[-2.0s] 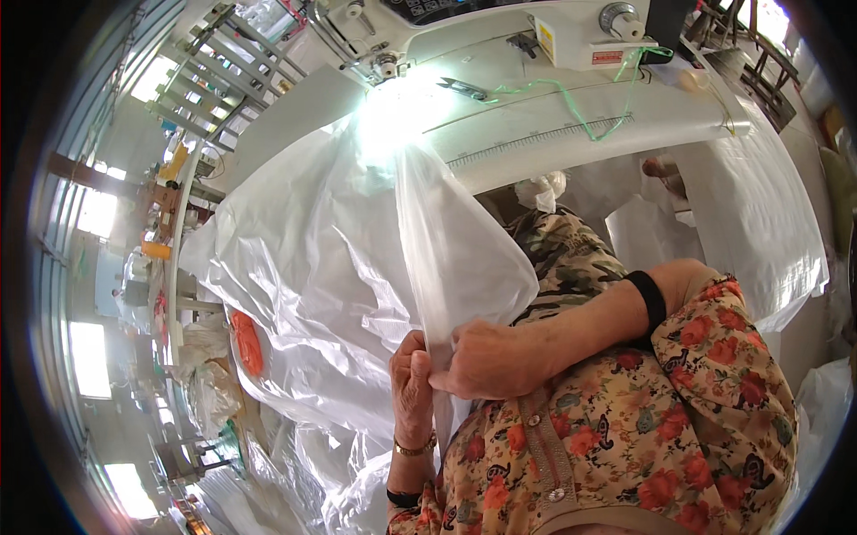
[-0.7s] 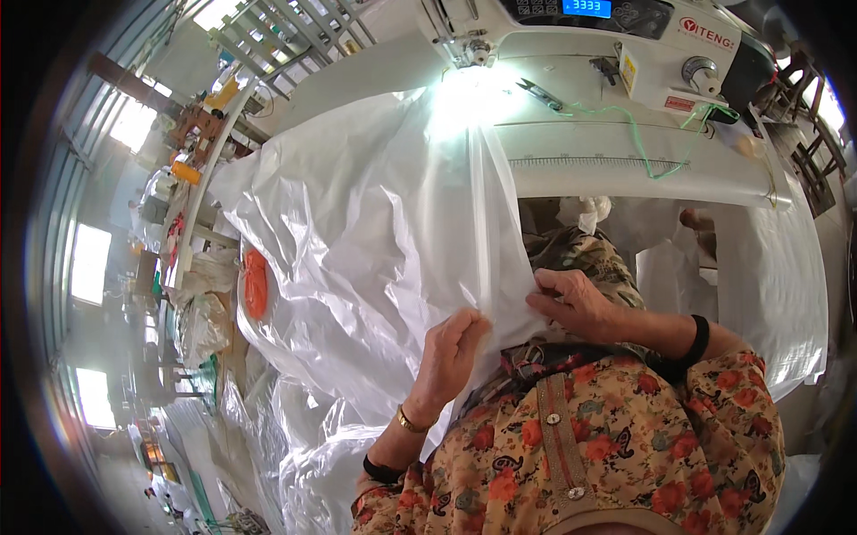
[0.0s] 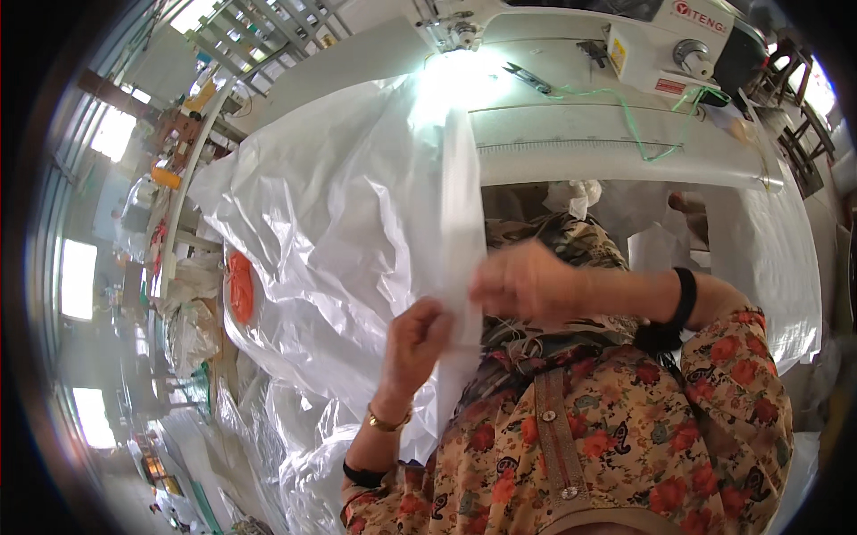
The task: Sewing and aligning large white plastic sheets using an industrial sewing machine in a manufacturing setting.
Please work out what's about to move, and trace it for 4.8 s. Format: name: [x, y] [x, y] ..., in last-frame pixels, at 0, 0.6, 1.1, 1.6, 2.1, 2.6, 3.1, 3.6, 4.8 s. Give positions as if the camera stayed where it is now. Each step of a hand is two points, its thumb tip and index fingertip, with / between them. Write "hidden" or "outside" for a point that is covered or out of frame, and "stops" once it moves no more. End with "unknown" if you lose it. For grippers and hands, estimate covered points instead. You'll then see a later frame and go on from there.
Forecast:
large white plastic sheet: [364, 234] [363, 234] [389, 217] [376, 204] [365, 218] [318, 239] [307, 252] [311, 258] [315, 227]
left hand: [447, 313]/[446, 324] [440, 322]/[443, 315] [432, 319]/[433, 319] [443, 317]/[443, 318] [445, 323]/[446, 320] [427, 336]/[427, 333] [457, 335]/[459, 321] [459, 343]/[454, 305] [439, 321]/[433, 298]
right hand: [484, 305]/[488, 291] [400, 270]/[397, 276] [454, 156]/[457, 177] outside unknown

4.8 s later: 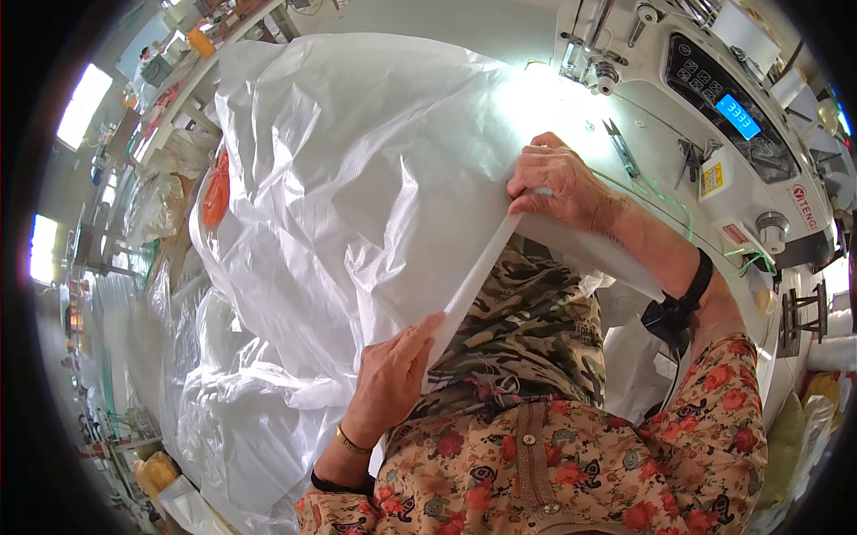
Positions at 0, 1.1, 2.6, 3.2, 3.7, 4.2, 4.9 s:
large white plastic sheet: [368, 207] [371, 162] [490, 188] [490, 188] [490, 188] [490, 188] [408, 253]
left hand: [432, 339]/[436, 313] [487, 281]/[477, 284] [624, 323]/[638, 278] [632, 356]/[650, 312] [632, 354]/[651, 306] [589, 294]/[591, 244] [308, 143]/[340, 123]
right hand: [512, 215]/[524, 198] [525, 173]/[534, 121] [618, 71]/[602, 61] [701, 37]/[705, 51] [724, 42]/[717, 47] [699, 80]/[685, 72] [490, 309]/[475, 311]

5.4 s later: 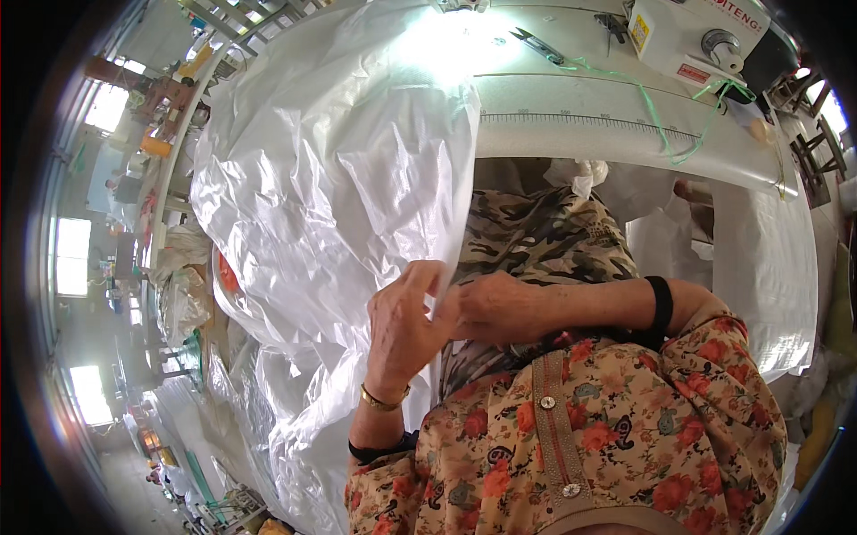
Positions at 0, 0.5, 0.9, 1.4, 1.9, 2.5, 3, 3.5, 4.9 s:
large white plastic sheet: [345, 207] [340, 196] [331, 186] [357, 219] [348, 209] [342, 222] [357, 216] [361, 218] [338, 218]
left hand: [462, 293]/[447, 273] [294, 235]/[290, 238] [305, 245]/[293, 241] [295, 240]/[284, 249] [310, 236]/[295, 242] [347, 274]/[320, 288] [442, 307]/[436, 279] [431, 312]/[426, 320] [421, 322]/[422, 324]
right hand: [456, 332]/[456, 315] [421, 218]/[421, 209] [432, 260]/[440, 264] [578, 277]/[573, 276] [453, 172]/[454, 178] [446, 318]/[448, 335] [456, 317]/[454, 306] [463, 388]/[474, 374] [513, 327]/[518, 318]

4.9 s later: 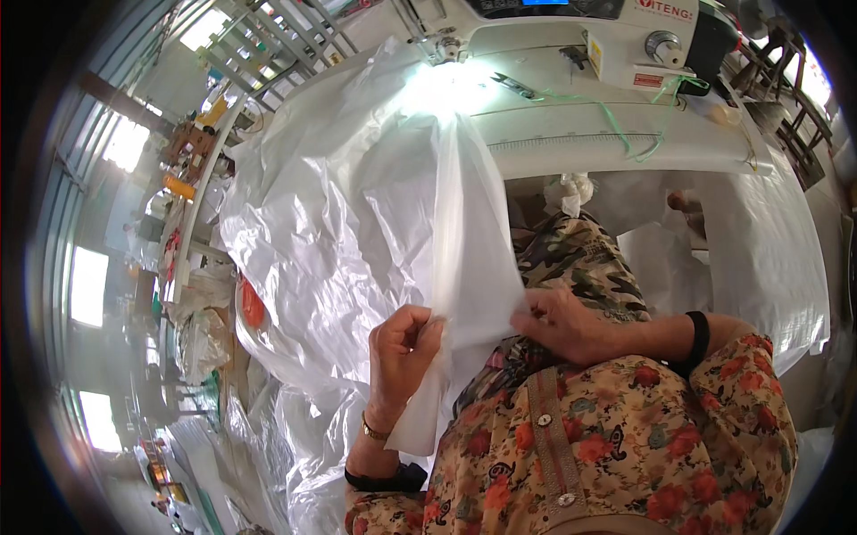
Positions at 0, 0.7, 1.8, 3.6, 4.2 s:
large white plastic sheet: [364, 241] [359, 240] [340, 229] [348, 199] [344, 195]
left hand: [436, 321]/[437, 324] [453, 335]/[456, 340] [493, 341]/[492, 338] [495, 271]/[487, 266] [470, 210]/[462, 212]
right hand: [517, 325]/[522, 319] [488, 382]/[483, 372] [467, 116]/[478, 122] [473, 154]/[473, 151] [456, 126]/[454, 124]

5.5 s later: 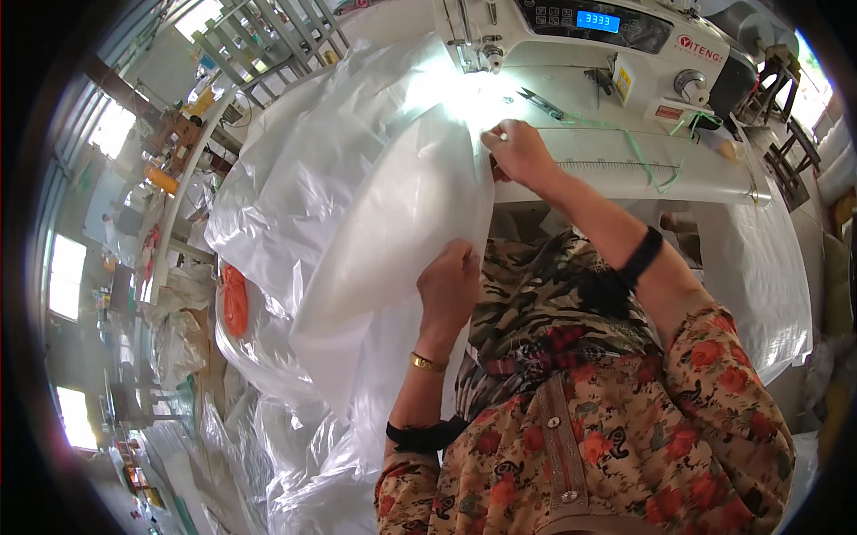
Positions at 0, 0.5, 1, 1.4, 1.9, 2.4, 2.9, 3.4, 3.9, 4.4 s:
large white plastic sheet: [355, 227] [360, 236] [379, 240] [375, 234] [376, 215] [384, 230] [375, 230] [370, 238] [361, 237] [361, 236]
left hand: [474, 258]/[469, 257] [463, 271]/[462, 272] [428, 265]/[428, 273] [423, 258]/[418, 269] [415, 238]/[407, 251] [472, 281]/[470, 288] [466, 276]/[464, 287] [483, 284]/[490, 288] [451, 280]/[445, 285] [488, 290]/[483, 293]
right hand: [480, 142]/[490, 155] [456, 320]/[466, 321] [567, 324]/[547, 325] [506, 275]/[502, 230] [462, 286]/[466, 294] [468, 371]/[483, 362] [506, 298]/[520, 295] [493, 349]/[506, 338] [488, 234]/[488, 241] [496, 303]/[507, 298]

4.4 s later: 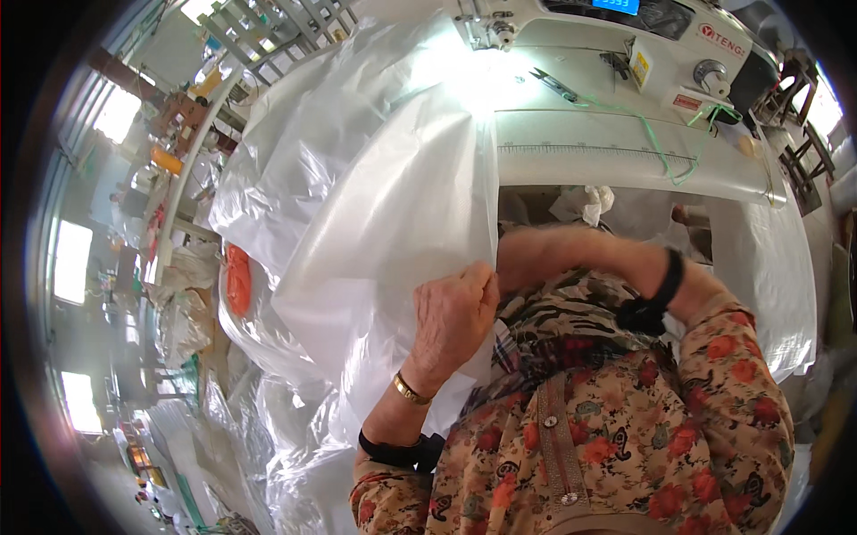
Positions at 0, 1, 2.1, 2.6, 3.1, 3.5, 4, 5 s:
large white plastic sheet: [359, 221] [363, 206] [358, 205] [362, 208] [358, 191] [363, 172] [358, 178] [347, 180]
left hand: [490, 280]/[484, 283] [537, 263]/[535, 272] [517, 250]/[510, 254] [525, 227]/[518, 235] [522, 248]/[514, 255] [508, 222]/[503, 227] [505, 161]/[498, 167] [492, 125]/[495, 88]
right hand: [499, 292]/[510, 287] [485, 98]/[502, 105] [494, 114]/[502, 105] [501, 95]/[499, 88] [503, 160]/[504, 153] [490, 155]/[490, 148] [487, 113]/[483, 110] [490, 116]/[487, 112]

